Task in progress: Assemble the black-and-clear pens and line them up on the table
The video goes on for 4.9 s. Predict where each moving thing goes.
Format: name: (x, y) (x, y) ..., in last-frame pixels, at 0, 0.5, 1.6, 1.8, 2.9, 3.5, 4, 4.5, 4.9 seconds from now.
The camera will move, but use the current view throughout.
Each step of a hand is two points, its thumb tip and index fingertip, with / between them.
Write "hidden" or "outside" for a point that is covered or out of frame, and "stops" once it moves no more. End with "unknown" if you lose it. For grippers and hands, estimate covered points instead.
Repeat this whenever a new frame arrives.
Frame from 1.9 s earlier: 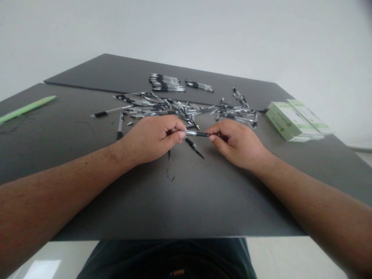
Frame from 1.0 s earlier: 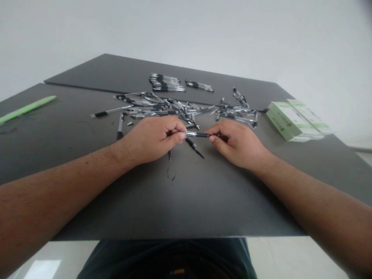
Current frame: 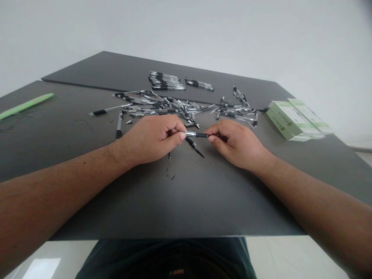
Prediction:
black-and-clear pen: (205, 136) (192, 121) (222, 94) (209, 88) hidden hidden hidden hidden hidden
left hand: (180, 136)/(180, 137) (164, 113)/(161, 124) (178, 118)/(162, 131) (182, 124)/(165, 135) (182, 127)/(166, 137) (181, 128)/(170, 137) (182, 128)/(170, 138) stops
right hand: (210, 138)/(204, 139) (217, 131)/(210, 128) (231, 103)/(228, 102) (222, 91)/(222, 92) (235, 105)/(232, 105) (242, 119)/(238, 117) (254, 112)/(248, 109) (252, 109)/(248, 109) (249, 115)/(246, 114)

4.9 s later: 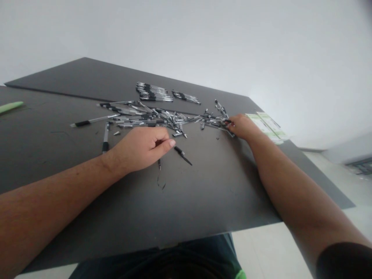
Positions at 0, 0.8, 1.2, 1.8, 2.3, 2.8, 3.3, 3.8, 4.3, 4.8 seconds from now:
black-and-clear pen: (227, 122) (215, 119) (204, 144) (200, 145) (201, 145) (200, 146) (208, 131) (208, 132) stops
left hand: (171, 142)/(160, 150) (168, 137)/(169, 125) (161, 144)/(171, 127) (170, 145)/(169, 142) (170, 145)/(168, 146) (168, 142)/(167, 144) (163, 134)/(161, 138) (156, 128)/(155, 132) (157, 129)/(155, 134) (158, 130)/(156, 134)
right hand: (229, 126)/(227, 124) (210, 124)/(209, 126) (201, 146)/(196, 145) (198, 148)/(194, 147) (197, 148)/(193, 148) (197, 150)/(194, 149) (208, 133)/(205, 137) (210, 133)/(207, 137) (208, 135)/(205, 139) (208, 135)/(204, 139)

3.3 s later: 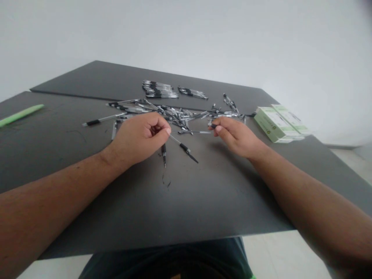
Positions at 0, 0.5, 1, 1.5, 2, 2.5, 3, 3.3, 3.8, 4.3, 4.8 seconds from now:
black-and-clear pen: (214, 126) (215, 127) (213, 128) (213, 129) (212, 131) (204, 137) (196, 146) (196, 147) (205, 134) stops
left hand: (167, 131)/(165, 134) (159, 124)/(159, 129) (161, 125)/(159, 130) (162, 126)/(159, 130) (164, 128)/(162, 132) (172, 138)/(172, 140) (178, 146)/(178, 149) (177, 147)/(177, 150) (159, 120)/(162, 119) (152, 133)/(155, 132) (155, 137)/(154, 139)
right hand: (215, 128)/(212, 133) (217, 128)/(214, 133) (215, 130)/(212, 135) (215, 131)/(211, 135) (213, 132)/(210, 136) (208, 140)/(204, 138) (199, 148)/(196, 148) (198, 149)/(196, 149) (205, 138)/(205, 137) stops

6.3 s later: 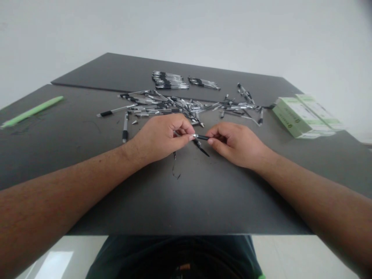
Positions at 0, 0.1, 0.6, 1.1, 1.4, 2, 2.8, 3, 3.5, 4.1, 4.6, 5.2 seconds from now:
black-and-clear pen: (206, 138) (206, 138) (207, 138) (207, 140) (206, 139) (206, 140) (206, 141) (206, 142) (206, 140) (206, 139) (206, 140) (219, 119)
left hand: (191, 136)/(189, 137) (190, 136)/(189, 138) (191, 137)/(190, 138) (190, 137)/(190, 139) (190, 138)/(191, 139) (190, 139)/(190, 141) (192, 139)/(192, 143) (190, 140)/(190, 143) (191, 139)/(190, 142) (190, 138)/(189, 142) (191, 139)/(189, 143) (178, 124)/(181, 121)
right hand: (210, 141)/(207, 141) (209, 140)/(205, 141) (209, 142)/(206, 143) (208, 144)/(207, 144) (208, 143)/(206, 145) (208, 146)/(207, 145) (207, 145)/(204, 148) (208, 146)/(204, 146) (208, 144)/(208, 147) (209, 144)/(208, 145) (209, 144)/(208, 146) (218, 124)/(218, 123)

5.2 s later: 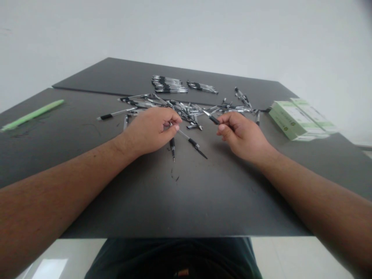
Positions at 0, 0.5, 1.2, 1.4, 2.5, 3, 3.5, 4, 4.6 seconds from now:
black-and-clear pen: (217, 122) (215, 123) (214, 126) (214, 125) (211, 132) (210, 134) stops
left hand: (177, 127)/(180, 124) (190, 144)/(193, 132) (189, 144)/(191, 138) (186, 135)/(191, 132) (180, 130)/(186, 127) (183, 131)/(189, 125) (185, 132)/(186, 132) (185, 136)/(187, 137) (185, 135)/(188, 131)
right hand: (216, 127)/(216, 126) (215, 128)/(214, 127) (214, 130)/(213, 129) (215, 130)/(213, 129) (216, 135)/(210, 135) (215, 137)/(208, 136) (214, 138)/(207, 136) stops

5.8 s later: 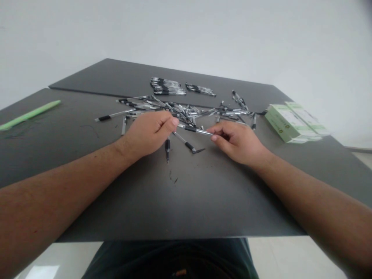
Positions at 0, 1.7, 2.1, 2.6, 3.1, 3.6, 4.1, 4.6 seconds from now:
clear pen barrel with black grip: (183, 140) (183, 140) (183, 140) (183, 140) (183, 140) (187, 143) (189, 140) (197, 139)
left hand: (178, 120)/(170, 134) (183, 133)/(174, 141) (183, 134)/(175, 142) (181, 134)/(175, 141) (179, 130)/(177, 135) (182, 142)/(187, 141) (186, 139)/(188, 140) (196, 140)/(196, 141)

